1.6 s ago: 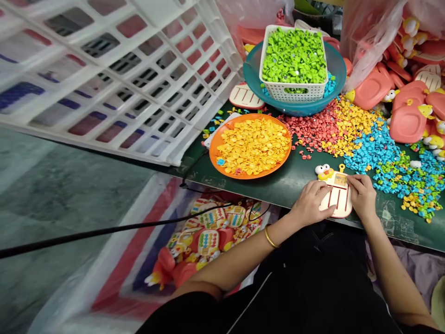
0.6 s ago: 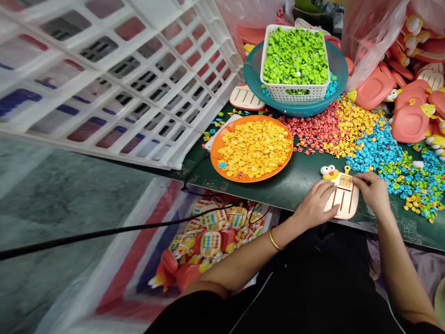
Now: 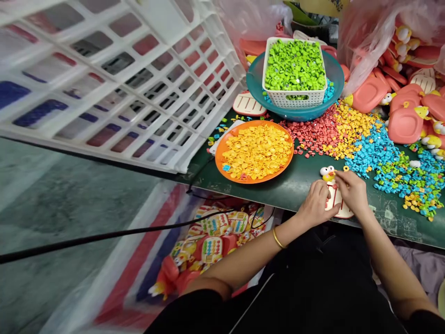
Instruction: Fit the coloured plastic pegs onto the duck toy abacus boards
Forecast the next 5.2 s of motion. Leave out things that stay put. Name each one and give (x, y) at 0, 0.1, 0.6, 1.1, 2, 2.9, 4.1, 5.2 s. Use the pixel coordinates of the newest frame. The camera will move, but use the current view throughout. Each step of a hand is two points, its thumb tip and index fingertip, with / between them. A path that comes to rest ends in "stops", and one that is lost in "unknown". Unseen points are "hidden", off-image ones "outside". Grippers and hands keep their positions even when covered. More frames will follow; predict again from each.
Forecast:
left hand: (341, 205)/(331, 200) (341, 205)/(333, 197) (338, 203)/(341, 186) (336, 202)/(336, 186) (335, 201)/(331, 190) (336, 200)/(340, 191) (337, 203)/(332, 198) (335, 187)/(337, 186)
right hand: (335, 178)/(329, 175) (316, 162)/(313, 158) (353, 176)/(352, 180) (339, 193)/(337, 189) (342, 191)/(333, 184) (352, 182)/(346, 182) (345, 194)/(336, 191) (344, 189)/(339, 183)

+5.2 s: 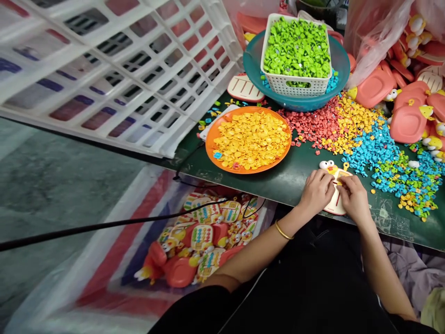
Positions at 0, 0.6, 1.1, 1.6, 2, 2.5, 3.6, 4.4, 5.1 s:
left hand: (332, 183)/(334, 183) (324, 178)/(329, 175) (337, 200)/(333, 196) (338, 202)/(330, 196) (337, 201)/(347, 192) (336, 198)/(335, 185) (336, 198)/(340, 188) (336, 196)/(335, 188) (338, 196)/(345, 190)
right hand: (341, 186)/(336, 180) (340, 150)/(338, 152) (355, 180)/(352, 181) (310, 159)/(305, 160) (355, 180)/(349, 177) (333, 149)/(331, 149) (356, 171)/(351, 170) (350, 175)/(343, 174) (355, 173)/(350, 171)

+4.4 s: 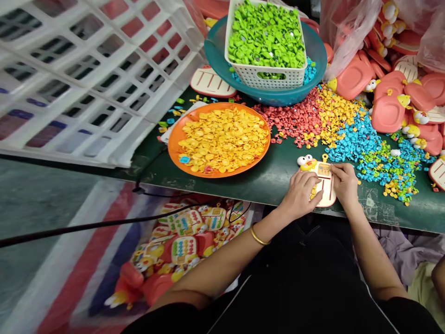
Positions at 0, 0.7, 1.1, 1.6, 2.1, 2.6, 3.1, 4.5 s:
duck abacus board: (321, 184) (323, 185) (321, 186) (321, 186) (317, 188) (318, 188) (317, 189) (331, 184)
left hand: (323, 192)/(321, 185) (324, 193)/(331, 186) (329, 199)/(321, 190) (328, 199)/(329, 182) (323, 201)/(327, 183) (324, 202)/(326, 185) (323, 203)/(331, 186) (343, 204)/(343, 174)
right hand: (335, 170)/(328, 170) (340, 168)/(335, 166) (333, 174)/(325, 172) (329, 163)/(326, 164) (331, 179)/(325, 174) (329, 184)/(320, 183) (329, 154)/(325, 154) (352, 171)/(344, 170)

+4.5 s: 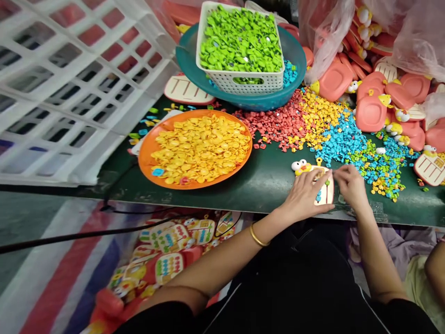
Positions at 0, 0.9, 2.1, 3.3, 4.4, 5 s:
left hand: (331, 205)/(329, 176) (331, 211)/(332, 190) (335, 205)/(330, 170) (330, 209)/(329, 181) (333, 195)/(328, 202) (306, 182)/(296, 161)
right hand: (338, 172)/(331, 171) (338, 166)/(333, 166) (335, 174)/(329, 173) (349, 183)/(346, 181) (332, 202)/(326, 198) (328, 178)/(325, 176)

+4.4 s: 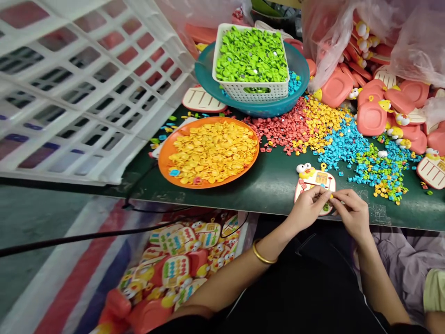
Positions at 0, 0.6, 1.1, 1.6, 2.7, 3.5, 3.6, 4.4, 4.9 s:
duck abacus board: (314, 190) (315, 192) (310, 199) hidden hidden hidden hidden hidden hidden
duck abacus board: (372, 117) (372, 117) (372, 117) (368, 114) (299, 195) (309, 201) (310, 200) stops
left hand: (334, 194)/(330, 201) (309, 182)/(299, 162) (304, 202)/(277, 177) (263, 241)/(265, 226) (279, 139)/(280, 134) (311, 216)/(317, 198) (314, 215)/(318, 197) (312, 212)/(315, 193) (311, 212)/(308, 186)
right hand: (333, 202)/(328, 197) (330, 179)/(327, 178) (330, 186)/(326, 183) (372, 102)/(378, 105) (293, 142)/(287, 137) (304, 160)/(304, 162) (306, 160)/(305, 161) (324, 183)/(319, 181) (321, 196)/(312, 193)

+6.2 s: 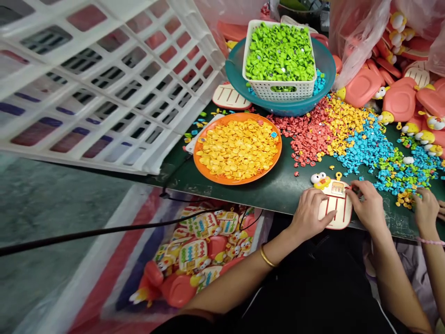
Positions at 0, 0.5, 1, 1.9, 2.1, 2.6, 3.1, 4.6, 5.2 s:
left hand: (335, 212)/(328, 200) (335, 211)/(328, 205) (335, 213)/(334, 196) (328, 206)/(330, 195) (328, 203)/(328, 196) (328, 203)/(334, 191) (327, 201)/(325, 197) (333, 205)/(327, 192) (336, 206)/(333, 194)
right hand: (349, 189)/(345, 186) (342, 198)/(332, 195) (336, 179)/(333, 179) (330, 167)/(326, 168) (350, 187)/(344, 189) (346, 180)/(344, 181) (342, 197)/(335, 196) (348, 191)/(340, 188) (355, 190)/(348, 190)

